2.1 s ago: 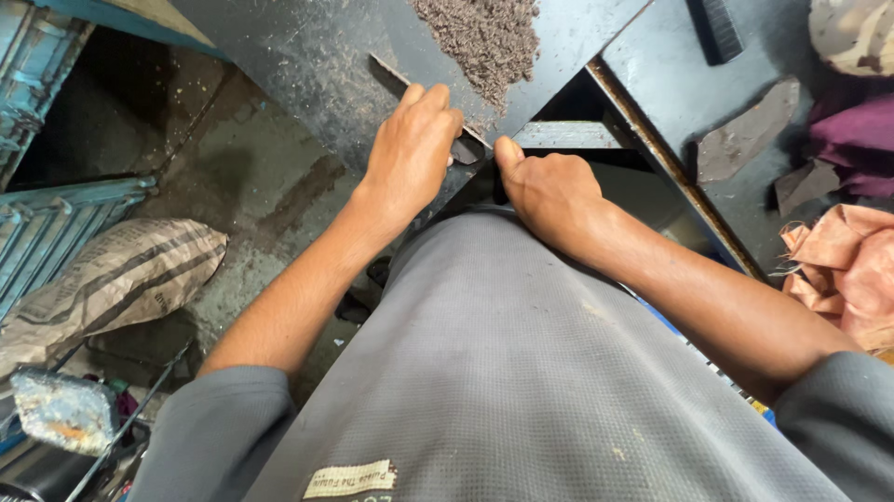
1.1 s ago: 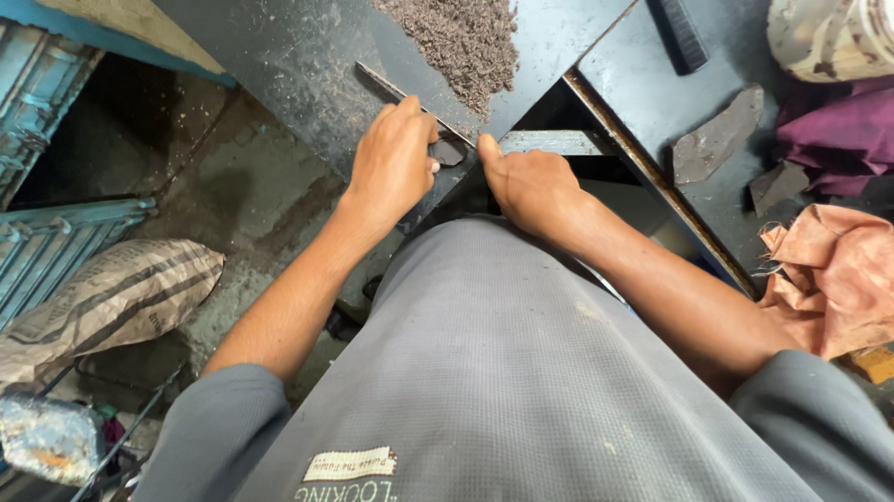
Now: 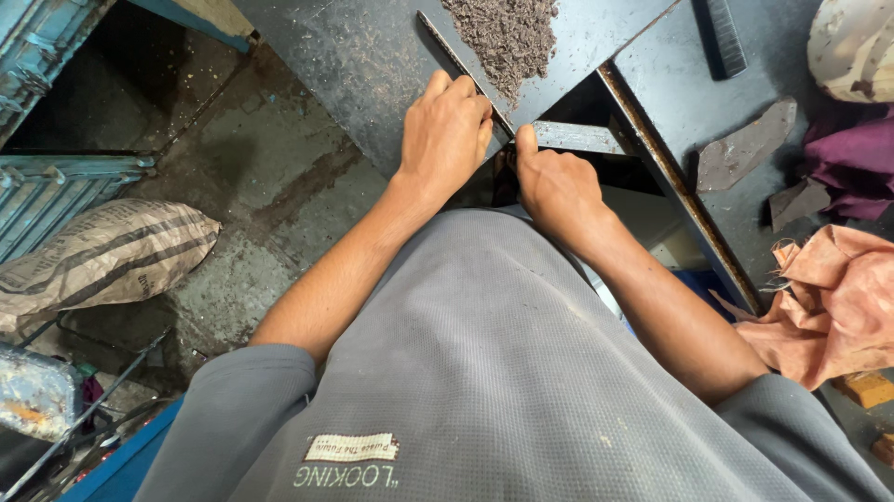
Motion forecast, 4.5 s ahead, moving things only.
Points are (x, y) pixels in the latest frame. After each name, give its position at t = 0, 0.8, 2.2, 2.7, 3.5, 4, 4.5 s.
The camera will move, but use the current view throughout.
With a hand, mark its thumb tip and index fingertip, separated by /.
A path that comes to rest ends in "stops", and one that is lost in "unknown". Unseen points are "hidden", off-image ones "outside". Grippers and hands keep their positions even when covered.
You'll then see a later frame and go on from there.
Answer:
long serrated knife: (483, 92) (469, 84) (458, 103) (454, 96) (454, 96) (450, 91) (440, 92)
left hand: (488, 123)/(485, 113) (480, 121)/(477, 120) (455, 154)/(434, 136) (456, 153)/(437, 132) (456, 153)/(435, 133) (458, 150)/(436, 130) (460, 147)/(436, 130)
right hand: (535, 166)/(535, 148) (524, 164)/(524, 130) (516, 181)/(516, 165) (513, 170)/(512, 152) (510, 174)/(512, 154) (513, 173)/(510, 147) (510, 165)/(508, 146)

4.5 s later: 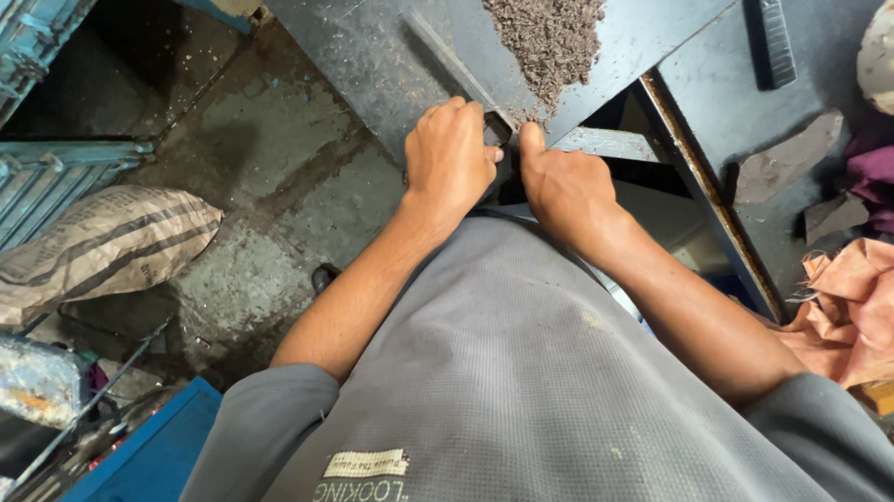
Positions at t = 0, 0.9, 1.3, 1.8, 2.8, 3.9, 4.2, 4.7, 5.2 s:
long serrated knife: (479, 93) (520, 95) (520, 97) (517, 100) (516, 102) (497, 103) (502, 108) (497, 105) (486, 97)
small ridged dark chocolate piece: (494, 131) (492, 129) (472, 118) (481, 128) (503, 131) (504, 136) stops
left hand: (497, 151)/(475, 134) (494, 159)/(469, 125) (475, 140)/(458, 119) (464, 150)/(470, 96) (479, 169)/(480, 150) (484, 175)/(485, 153) stops
right hand: (547, 171)/(546, 152) (558, 171)/(576, 152) (553, 170)/(575, 155) (555, 176)/(573, 160) (571, 196)/(572, 168) (546, 187)/(547, 165) (551, 204)/(554, 172) (546, 195)/(548, 170) (534, 193)/(536, 162)

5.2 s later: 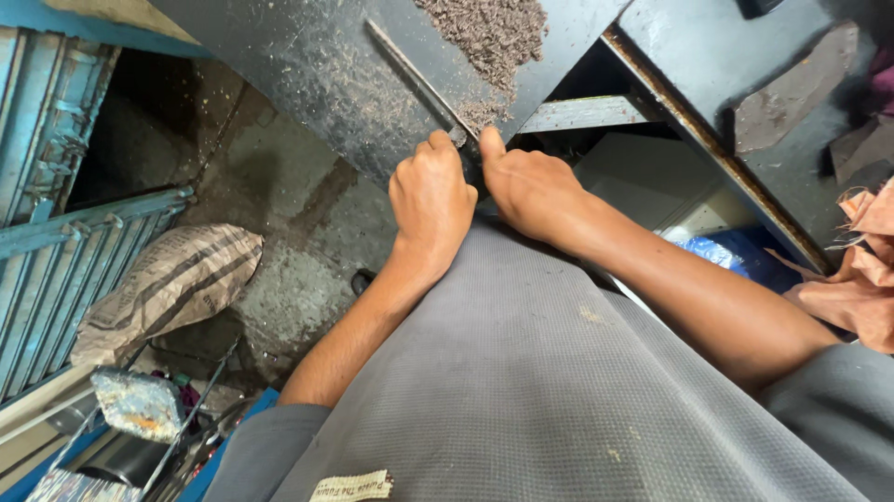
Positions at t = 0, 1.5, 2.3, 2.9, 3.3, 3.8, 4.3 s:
long serrated knife: (439, 99) (501, 87) (512, 44) outside outside (533, 6) outside
small ridged dark chocolate piece: (457, 138) (344, 144) (341, 142) (323, 134) (324, 116) (327, 111) (305, 114)
pile of chocolate shavings: (489, 25) (489, 25) outside outside outside outside outside
left hand: (452, 178)/(444, 160) (360, 144)/(349, 140) (358, 145)/(350, 142) (341, 138)/(332, 132) (342, 122)/(333, 112) (344, 118)/(334, 105) (324, 115)/(313, 110)
right hand: (508, 185)/(504, 153) (594, 151)/(587, 125) (588, 63)/(583, 52) (604, 27)/(617, 20) (572, 74)/(581, 51) (581, 79)/(585, 59) outside

